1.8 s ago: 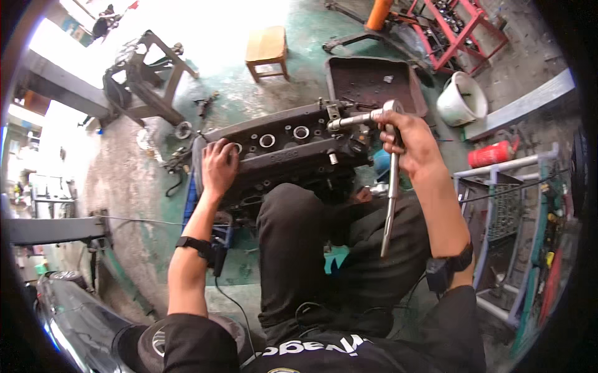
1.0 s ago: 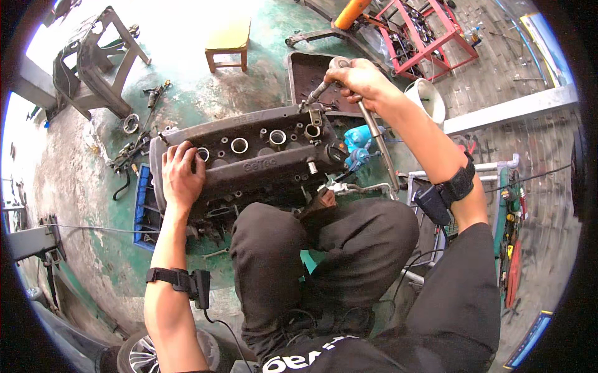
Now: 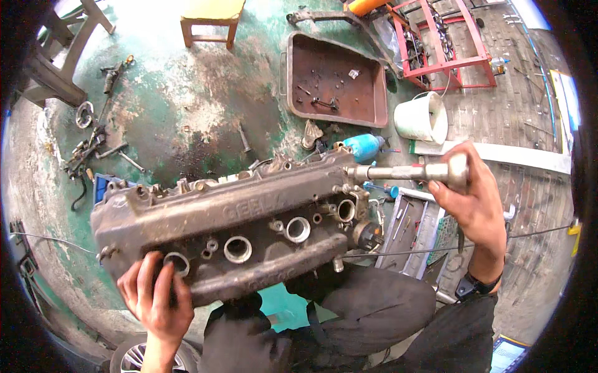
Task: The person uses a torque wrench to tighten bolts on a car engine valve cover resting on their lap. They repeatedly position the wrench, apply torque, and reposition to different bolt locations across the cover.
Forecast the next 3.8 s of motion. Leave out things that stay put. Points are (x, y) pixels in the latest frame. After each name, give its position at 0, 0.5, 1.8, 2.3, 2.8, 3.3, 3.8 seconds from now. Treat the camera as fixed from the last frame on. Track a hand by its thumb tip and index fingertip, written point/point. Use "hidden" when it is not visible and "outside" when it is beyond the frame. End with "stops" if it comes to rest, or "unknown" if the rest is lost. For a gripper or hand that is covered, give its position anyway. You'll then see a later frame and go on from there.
steel ratchet wrench with socket extension: (444, 173) (442, 169) (435, 158) (428, 157) (419, 155) (434, 152) (442, 163)
left hand: (169, 279)/(164, 266) (163, 289)/(162, 278) (170, 291)/(167, 278) (174, 296)/(174, 283) (167, 292)/(157, 281) (201, 204)/(194, 182) (204, 197)/(192, 189)
right hand: (431, 189)/(444, 165) (435, 187)/(450, 152) (424, 126)/(447, 112) unknown

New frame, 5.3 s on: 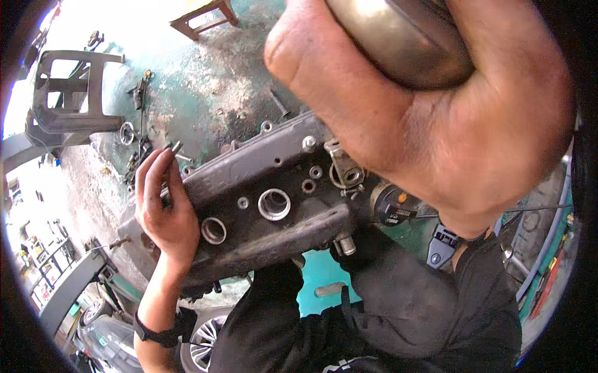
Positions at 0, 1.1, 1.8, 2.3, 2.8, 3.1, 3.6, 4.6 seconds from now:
steel ratchet wrench with socket extension: (402, 39) (376, 37) (432, 66) (433, 41) (391, 41) (341, 16) (375, 10) (383, 19)
small steel bolt: (175, 150) (179, 149) (149, 168) (163, 160) (160, 153) (141, 207) (131, 256) hidden
left hand: (172, 169)/(168, 154) (174, 166)/(174, 149) (160, 178)/(129, 162) (167, 171)/(145, 151) (172, 166)/(149, 143) (148, 242)/(127, 233) (149, 248)/(140, 241) (148, 251)/(140, 245)
right hand: (337, 58)/(358, 37) (350, 56)/(372, 38) (385, 38)/(410, 13) (360, 30)/outside (435, 73)/(349, 11) (381, 22)/outside (372, 23)/outside (387, 20)/(387, 21)

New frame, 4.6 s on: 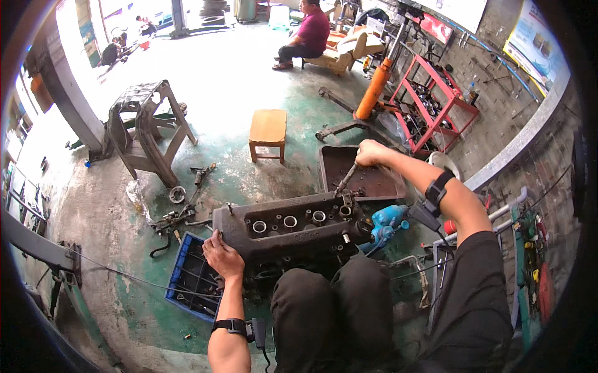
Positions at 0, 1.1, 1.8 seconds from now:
steel ratchet wrench with socket extension: (360, 161) (369, 172) (357, 158)
right hand: (360, 161)/(361, 162) (361, 168)/(357, 160) (360, 158)/(349, 148)

